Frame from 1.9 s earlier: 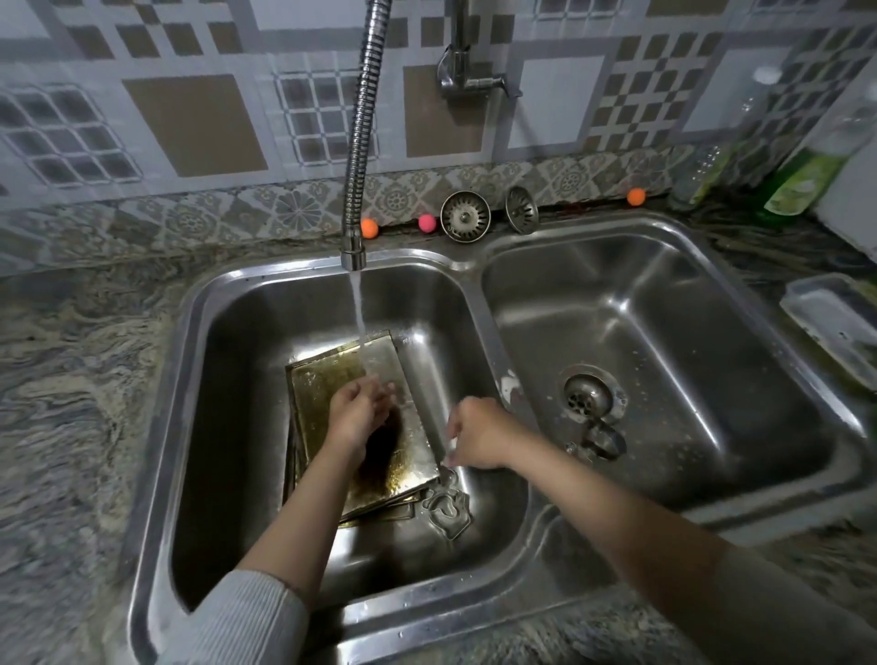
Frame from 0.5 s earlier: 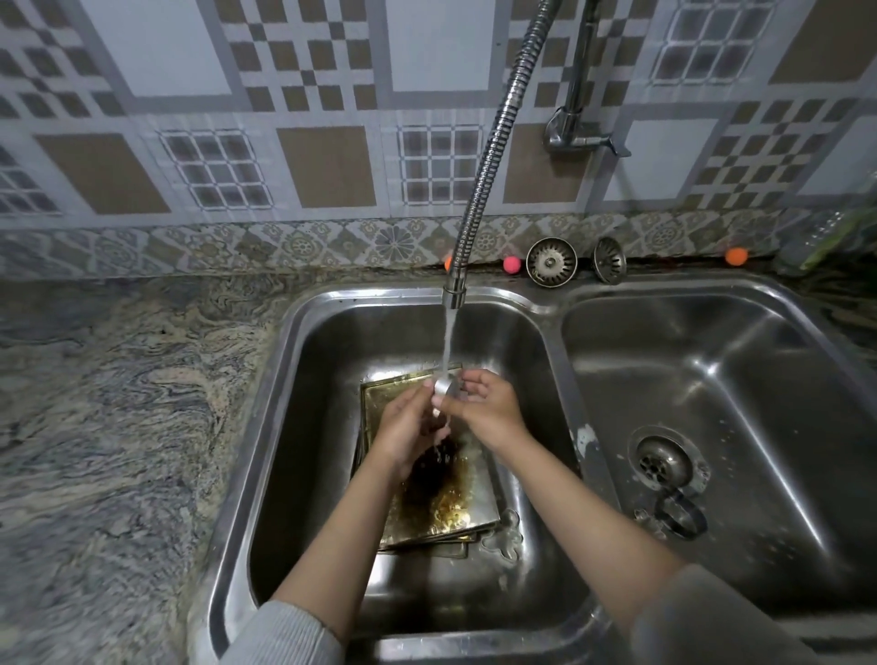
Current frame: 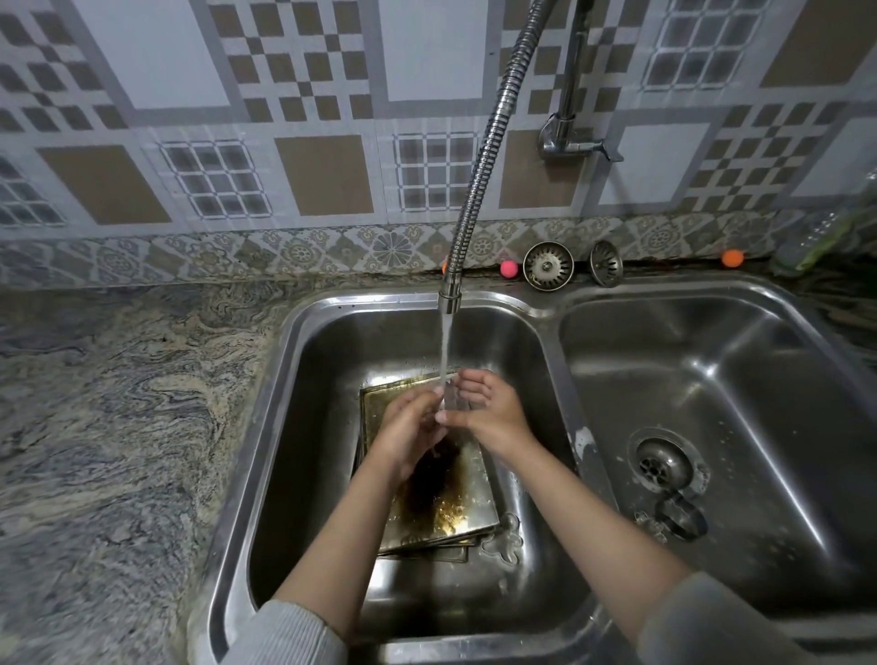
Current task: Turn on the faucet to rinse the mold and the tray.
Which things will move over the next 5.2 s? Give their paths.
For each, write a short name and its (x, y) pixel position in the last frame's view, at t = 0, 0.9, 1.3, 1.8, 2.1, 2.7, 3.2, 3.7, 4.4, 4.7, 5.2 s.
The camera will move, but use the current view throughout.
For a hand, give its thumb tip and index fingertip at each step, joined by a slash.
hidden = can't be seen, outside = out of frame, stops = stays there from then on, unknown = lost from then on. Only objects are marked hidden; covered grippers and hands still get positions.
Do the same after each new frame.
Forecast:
small metal ring mold: (449, 398) (438, 395) (461, 397) (452, 396) (430, 397) (427, 394) (437, 407) (436, 410) (449, 395) (459, 397) (672, 495)
left hand: (443, 391)/(450, 389) (418, 384)/(451, 395) (435, 390)/(459, 392) (428, 396)/(450, 393) (406, 395)/(423, 395) (439, 390)/(434, 386) (437, 419)/(435, 401) (426, 407)/(442, 423) (444, 386)/(452, 417) (442, 380)/(462, 412) (442, 411)/(456, 434)
right hand: (437, 422)/(458, 378) (443, 420)/(460, 381) (468, 415)/(485, 377) (462, 413)/(470, 378) (442, 413)/(450, 380) (439, 400)/(446, 370) (443, 421)/(456, 389) (430, 407)/(437, 389) (450, 384)/(459, 390) (466, 392)/(482, 391) (661, 509)/(685, 495)

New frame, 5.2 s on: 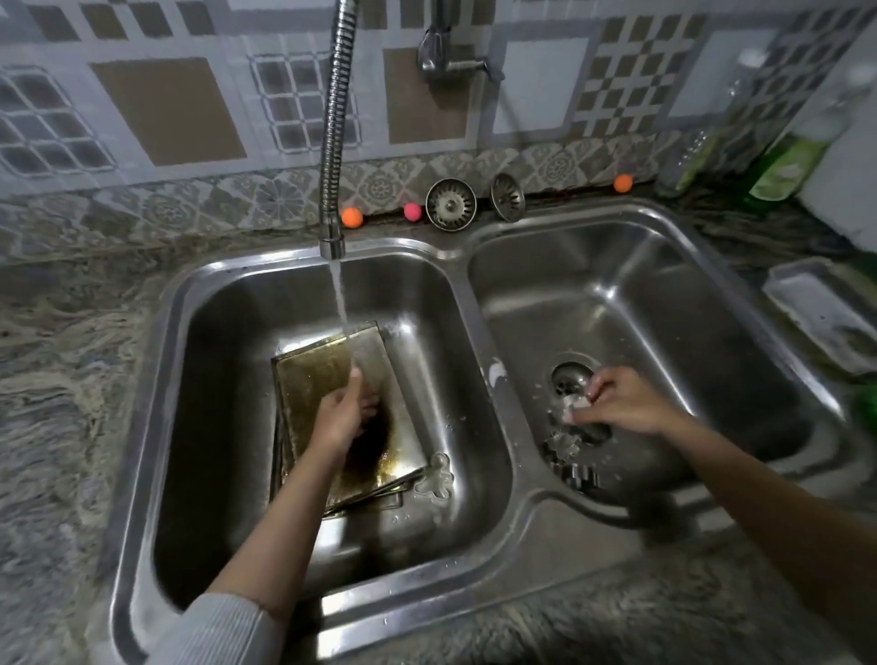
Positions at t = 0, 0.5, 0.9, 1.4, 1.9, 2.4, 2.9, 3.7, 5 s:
small metal ring mold: (575, 409) (560, 418) (547, 425) stops
gingerbread-man metal mold: (437, 479) (437, 479) (437, 479) (410, 423) (380, 362) (368, 341) (357, 352) (374, 368) (358, 353)
left hand: (356, 366)/(376, 388) (353, 375)/(368, 394) (350, 376)/(364, 399) (344, 374)/(364, 395) (349, 352)/(366, 344) (355, 357)/(358, 335) (345, 369)/(349, 339) (358, 398)/(366, 368) (355, 352)/(353, 333)
right hand: (568, 423)/(587, 407) (584, 411)/(588, 413) (434, 481)/(441, 463) (458, 493)/(453, 457) (370, 389)/(383, 338) (363, 366)/(377, 326) (352, 378)/(364, 335) (367, 387)/(378, 341) (365, 368)/(377, 334)

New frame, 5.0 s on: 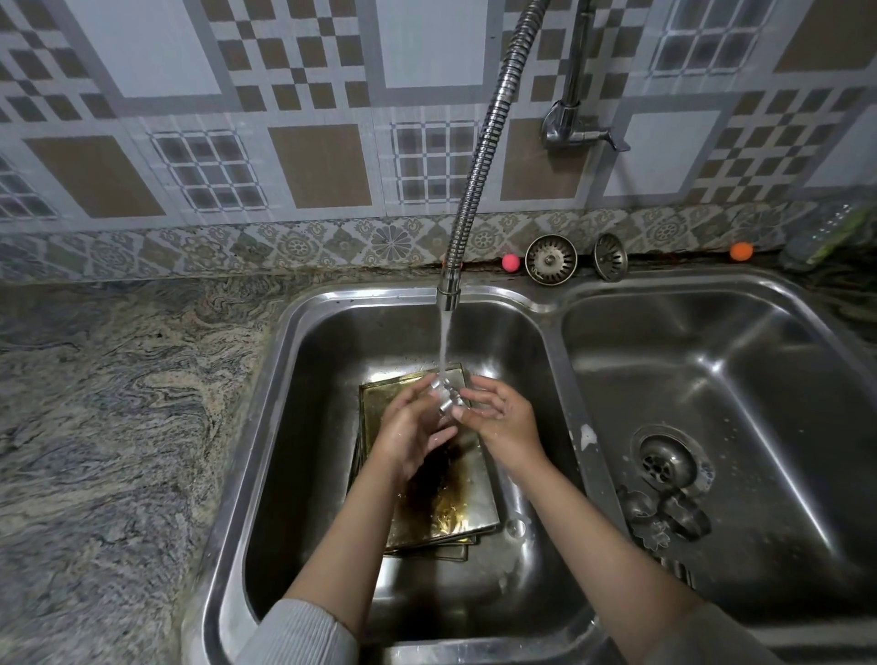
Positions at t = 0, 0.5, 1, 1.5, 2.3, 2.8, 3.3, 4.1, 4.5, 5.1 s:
gingerbread-man metal mold: (447, 396) (438, 390) (455, 397) (451, 408) (461, 402) (443, 403) (450, 394) (656, 437) (683, 518) hidden
left hand: (444, 395)/(444, 375) (424, 392)/(429, 378) (447, 389)/(453, 390) (444, 427)/(448, 390) (448, 442)/(453, 383) (441, 422)/(433, 395) (450, 404)/(452, 394) (457, 405)/(455, 396) (463, 422)/(461, 414) (424, 415)/(437, 421)
right hand: (453, 413)/(467, 380) (441, 405)/(455, 375) (464, 401)/(477, 377) (461, 423)/(477, 384) (474, 424)/(485, 381) (445, 427)/(456, 387) (449, 392)/(456, 369) (654, 473)/(654, 438) (700, 593)/(702, 555) (530, 425)/(528, 410)

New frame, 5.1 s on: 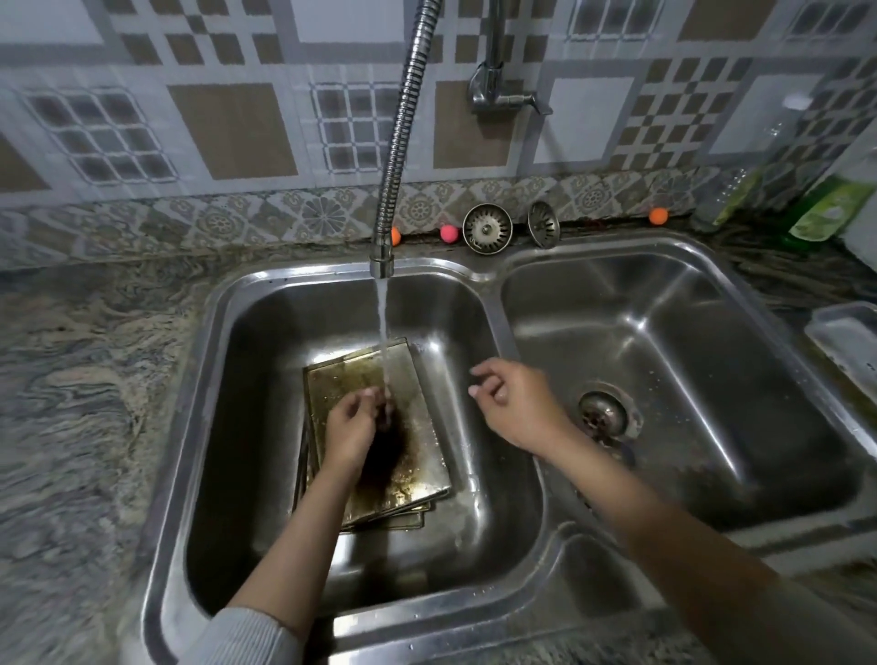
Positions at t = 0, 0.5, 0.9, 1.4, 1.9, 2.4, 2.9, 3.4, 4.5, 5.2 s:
stained metal baking tray: (377, 431) (375, 431) (367, 428) (385, 411) (389, 408) (394, 397) (391, 372) (374, 390) (368, 381) (417, 406)
left hand: (371, 391)/(384, 395) (350, 432)/(334, 427) (349, 435)/(329, 423) (352, 424)/(337, 400) (324, 419)/(326, 385) (322, 403)/(320, 365) (325, 374)/(324, 334) (302, 401)/(301, 369) (337, 348)/(324, 314) (349, 381)/(341, 341)
right hand: (474, 388)/(472, 375) (407, 425)/(405, 400) (400, 411)/(405, 385) (411, 385)/(422, 355) (384, 416)/(384, 366) (374, 358)/(378, 316) (371, 335)/(384, 294) (427, 392)/(417, 351) (364, 382)/(357, 347) (395, 318)/(412, 287)

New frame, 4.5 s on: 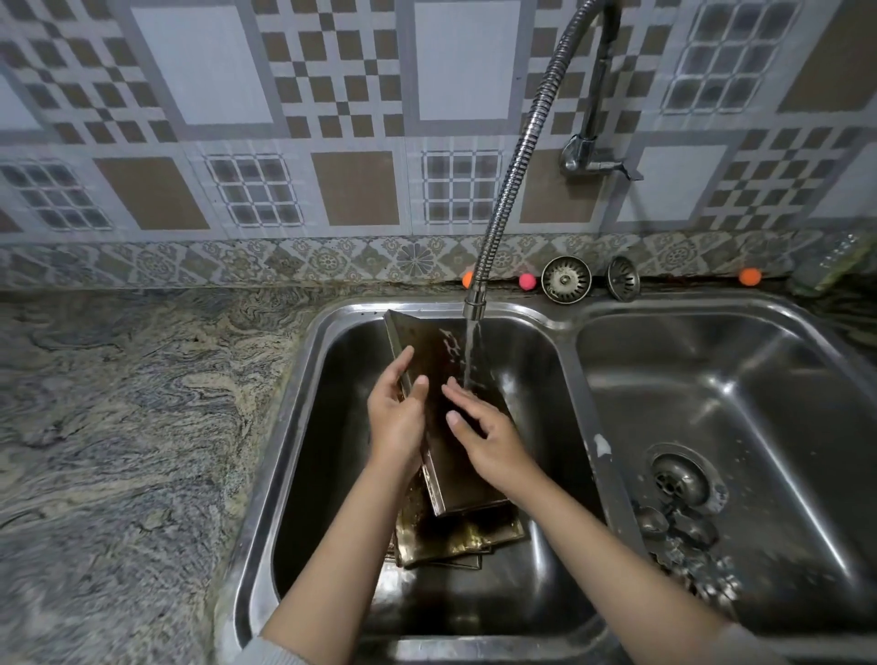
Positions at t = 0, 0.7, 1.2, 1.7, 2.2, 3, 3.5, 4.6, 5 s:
stained metal baking tray: (449, 413) (490, 443) (491, 436) (477, 387) (481, 380) (462, 376) (466, 392) (733, 351) (669, 427)
left hand: (422, 380)/(413, 347) (430, 411)/(425, 373) (435, 407)/(430, 366) (422, 376)/(410, 335) (430, 370)/(414, 330) (412, 368)/(399, 333) (403, 376)/(395, 341) (463, 391)/(454, 379) (456, 393)/(454, 388)
right hand: (444, 413)/(440, 380) (474, 357)/(490, 329) (460, 365)/(474, 330) (455, 369)/(472, 328) (475, 379)/(500, 340) (479, 383)/(487, 346) (456, 428)/(443, 379) (768, 351)/(777, 312) (678, 450)/(679, 422)

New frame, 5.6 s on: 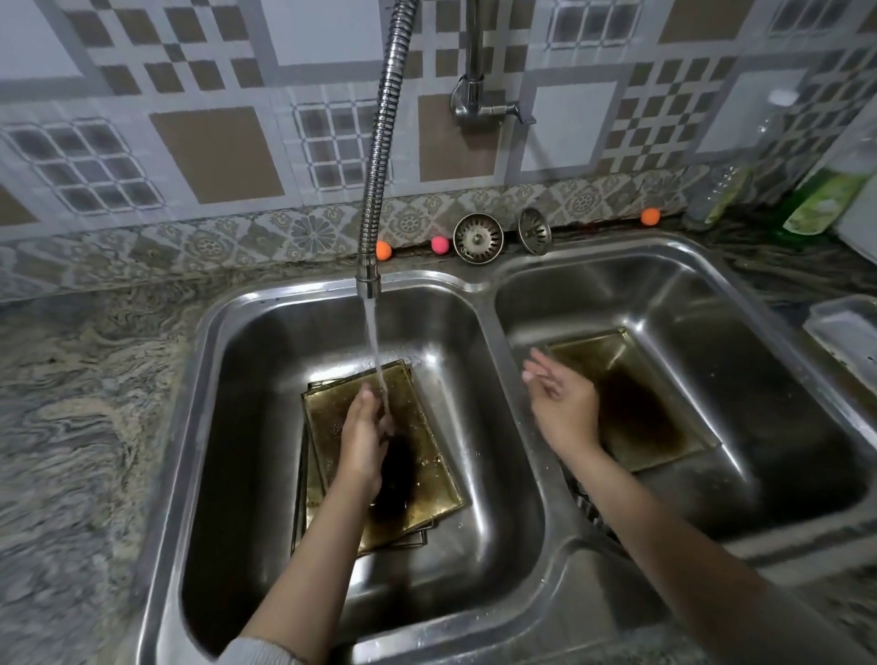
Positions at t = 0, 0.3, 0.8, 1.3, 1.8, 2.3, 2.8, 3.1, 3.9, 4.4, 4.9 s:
stained metal baking tray: (386, 457) (383, 458) (384, 455) (413, 393) (398, 405) (398, 392) (359, 385) (382, 382) (407, 410) (429, 413) (446, 428)
left hand: (370, 393)/(381, 386) (362, 418)/(354, 411) (357, 449)/(345, 443) (364, 397)/(357, 374) (331, 407)/(328, 369) (329, 395)/(323, 354) (292, 398)/(281, 360) (342, 394)/(322, 371) (347, 401)/(339, 359) (357, 404)/(353, 360) (370, 418)/(358, 374)
right hand: (526, 377)/(531, 350) (417, 435)/(414, 400) (427, 438)/(420, 418) (458, 358)/(453, 332) (378, 385)/(383, 340) (374, 352)/(393, 306) (434, 378)/(427, 330) (435, 369)/(429, 329) (403, 344)/(417, 314) (388, 318)/(402, 285) (394, 340)/(402, 304)

